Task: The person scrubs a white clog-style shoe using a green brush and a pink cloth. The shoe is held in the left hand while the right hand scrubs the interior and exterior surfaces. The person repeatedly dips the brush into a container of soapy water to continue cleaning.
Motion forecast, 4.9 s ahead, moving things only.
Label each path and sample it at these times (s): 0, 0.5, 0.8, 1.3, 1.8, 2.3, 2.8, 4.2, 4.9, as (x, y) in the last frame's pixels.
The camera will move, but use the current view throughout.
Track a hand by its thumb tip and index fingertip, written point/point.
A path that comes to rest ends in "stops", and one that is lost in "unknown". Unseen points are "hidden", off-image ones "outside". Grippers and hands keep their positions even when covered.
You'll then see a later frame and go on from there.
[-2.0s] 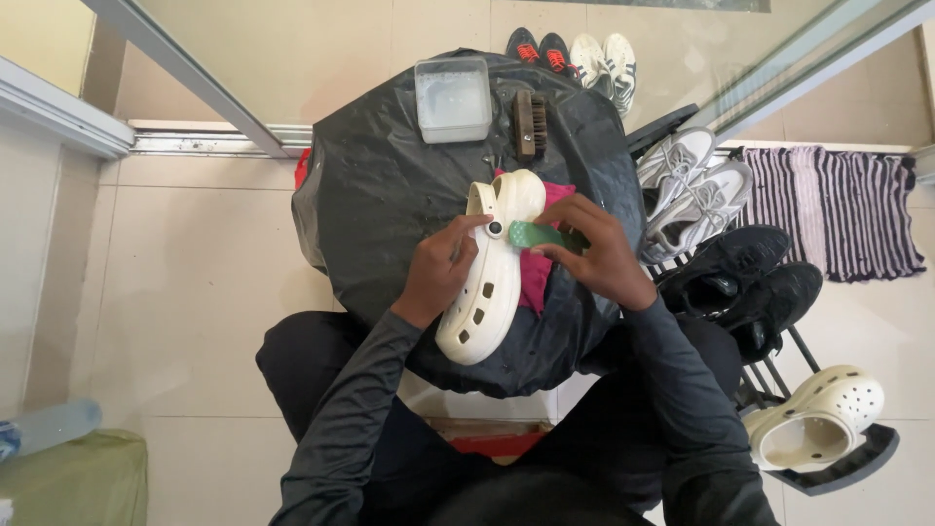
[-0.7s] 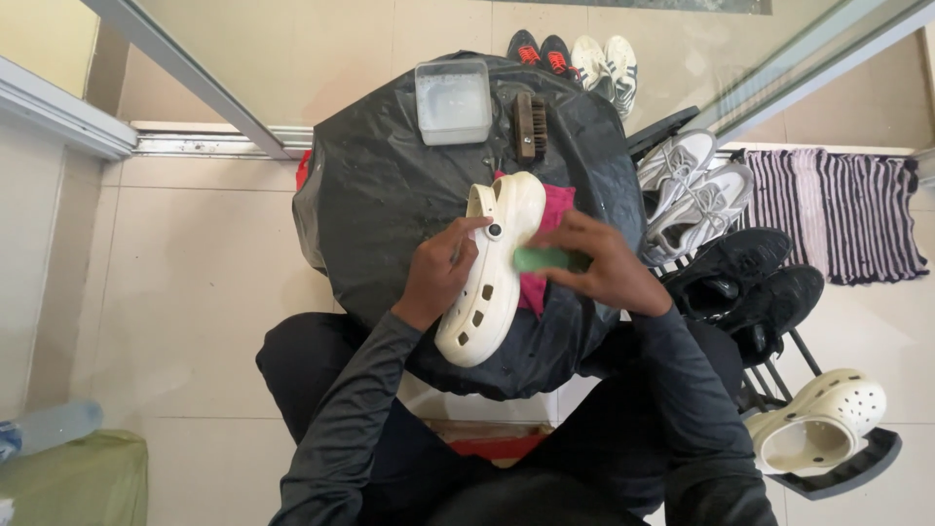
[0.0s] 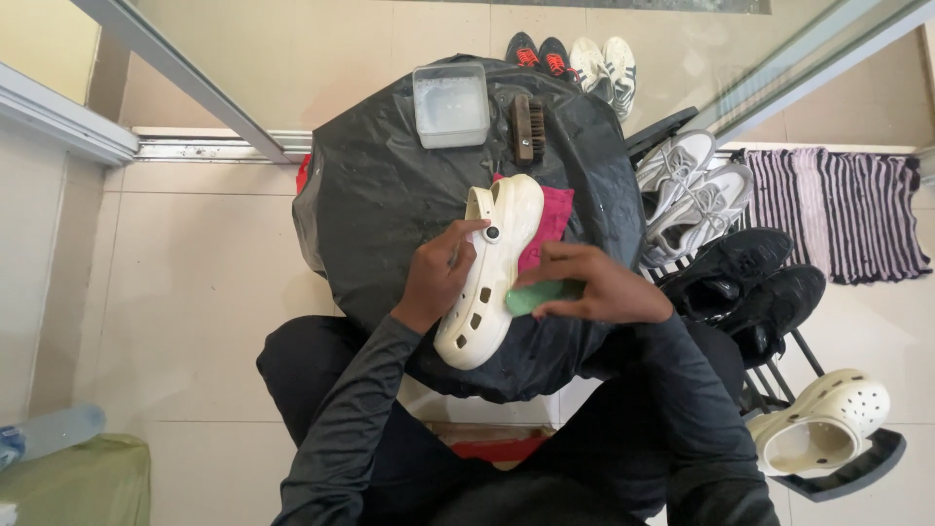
green scrub brush: (538, 295) (544, 259) (544, 264) (539, 289) (541, 268) (526, 133) (453, 98) (535, 234) (517, 297)
right hand: (533, 319)/(517, 285) (535, 280)/(528, 247) (535, 284)/(527, 252) (534, 310)/(522, 278) (535, 289)/(528, 257) (523, 153)/(523, 118) (459, 98)/(478, 113) (529, 255)/(530, 227) (514, 321)/(507, 295)

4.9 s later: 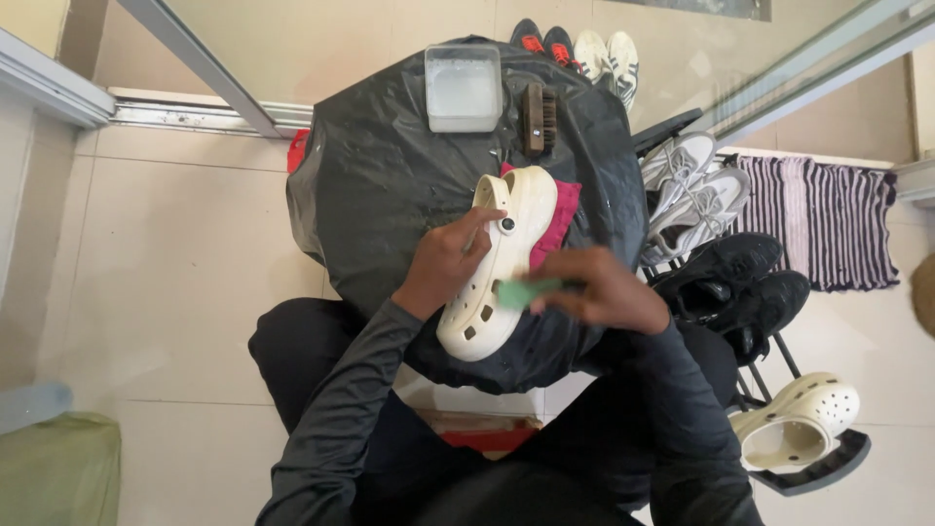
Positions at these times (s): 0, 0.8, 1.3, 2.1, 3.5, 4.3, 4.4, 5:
green scrub brush: (529, 291) (528, 290) (534, 282) (537, 286) (560, 199) (562, 219) (553, 243) (543, 252)
right hand: (525, 315)/(519, 289) (530, 310)/(524, 284) (536, 299)/(529, 279) (540, 303)/(529, 283) (555, 216)/(558, 193) (556, 236)/(563, 212) (543, 259)/(545, 230) (536, 270)/(536, 241)

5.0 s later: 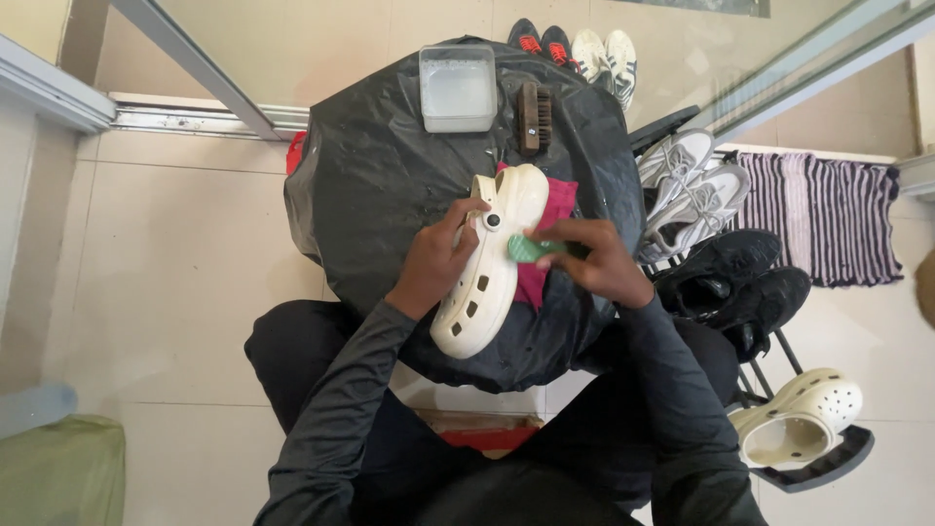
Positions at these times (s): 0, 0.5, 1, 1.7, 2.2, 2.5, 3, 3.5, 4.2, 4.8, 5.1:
green scrub brush: (536, 250) (531, 249) (523, 271) (533, 216) (541, 191) (545, 185) (527, 217) (523, 239) (527, 261) (522, 290) (522, 288)
left hand: (464, 223)/(486, 209) (465, 224)/(487, 209) (468, 224)/(488, 210) (472, 225)/(492, 211) (472, 225)/(492, 210) (473, 226)/(494, 209) (475, 226)/(484, 216) (472, 221)/(481, 228) (471, 223)/(473, 236) stops
right hand: (530, 268)/(529, 239) (522, 265)/(523, 239) (518, 285)/(515, 258) (530, 231)/(533, 207) (542, 211)/(544, 189) (550, 203)/(548, 181) (528, 232)/(529, 210) (521, 250)/(520, 228) (521, 276)/(519, 250) (522, 308)/(514, 286) (526, 310)/(515, 286)

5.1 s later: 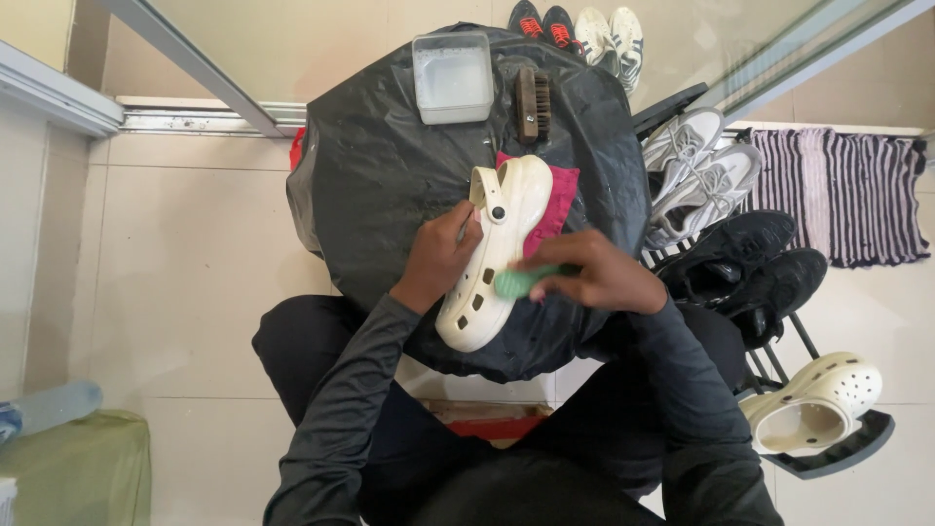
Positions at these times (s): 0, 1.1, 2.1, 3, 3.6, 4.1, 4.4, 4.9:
green scrub brush: (523, 279) (506, 318) (523, 267) (521, 280) (498, 326) (501, 318) (501, 326) (501, 327)
right hand: (527, 301)/(516, 277) (508, 333)/(500, 315) (522, 284)/(516, 261) (520, 298)/(512, 275) (501, 338)/(488, 316) (508, 340)/(492, 314) stops

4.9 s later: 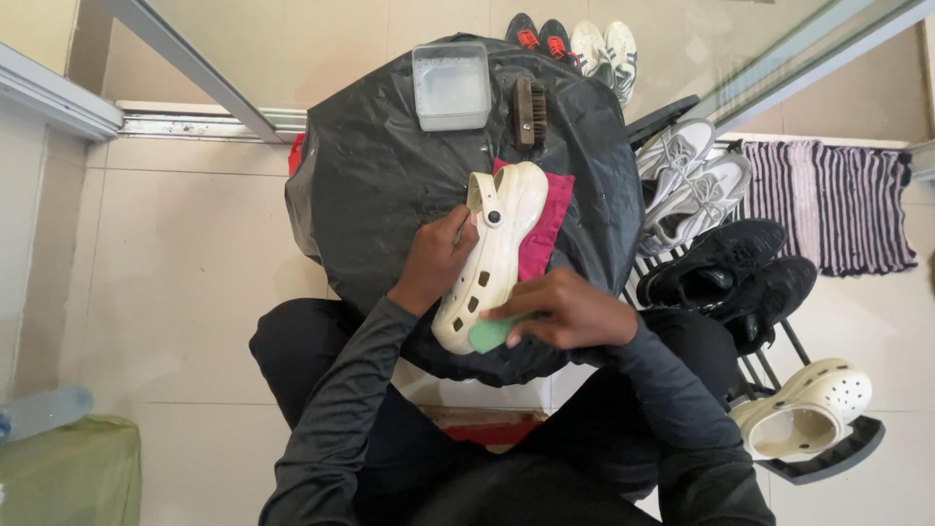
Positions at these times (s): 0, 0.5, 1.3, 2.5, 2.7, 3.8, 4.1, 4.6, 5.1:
green scrub brush: (497, 330) (504, 318) (510, 308) (518, 291) (508, 306) (518, 297) (527, 281) (520, 282) (512, 295)
left hand: (469, 218)/(469, 234) (468, 218)/(469, 234) (469, 219)/(468, 236) (468, 218)/(466, 236) (469, 218)/(466, 236) (476, 219)/(474, 236) (472, 211)/(474, 231) (498, 218)/(475, 226) (494, 215)/(471, 227)
right hand: (501, 350)/(485, 324) (509, 337)/(493, 312) (514, 327)/(498, 300) (516, 313)/(505, 288) (509, 325)/(500, 300) (521, 310)/(508, 285) (530, 296)/(517, 268) (519, 303)/(512, 274) (514, 315)/(506, 287)

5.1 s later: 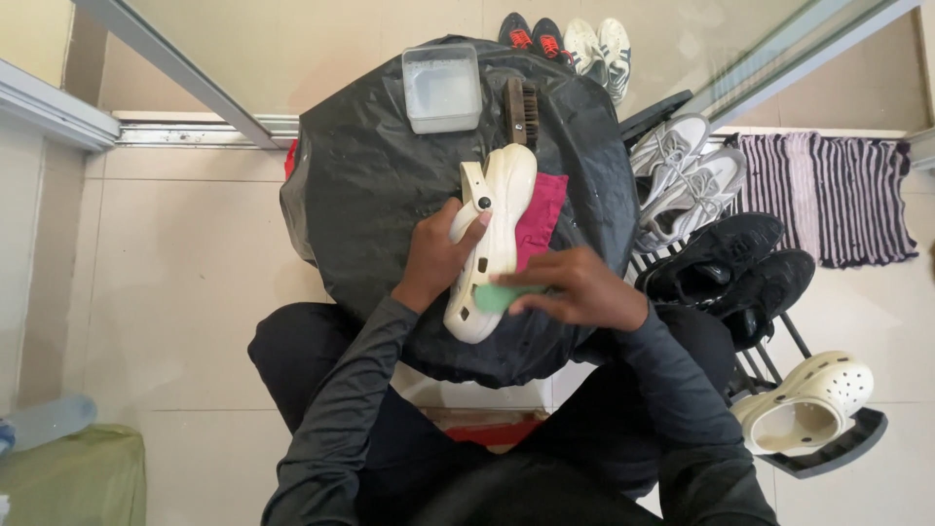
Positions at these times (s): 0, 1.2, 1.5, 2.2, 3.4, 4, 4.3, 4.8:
green scrub brush: (505, 295) (526, 227) (524, 226) (522, 202) (517, 221) (519, 217) (528, 199) (517, 241)
right hand: (508, 315)/(500, 287) (529, 246)/(523, 218) (533, 241)/(523, 216) (535, 211)/(526, 191) (522, 237)/(515, 210) (528, 234)/(521, 212) (534, 221)/(532, 193) (522, 255)/(513, 226)

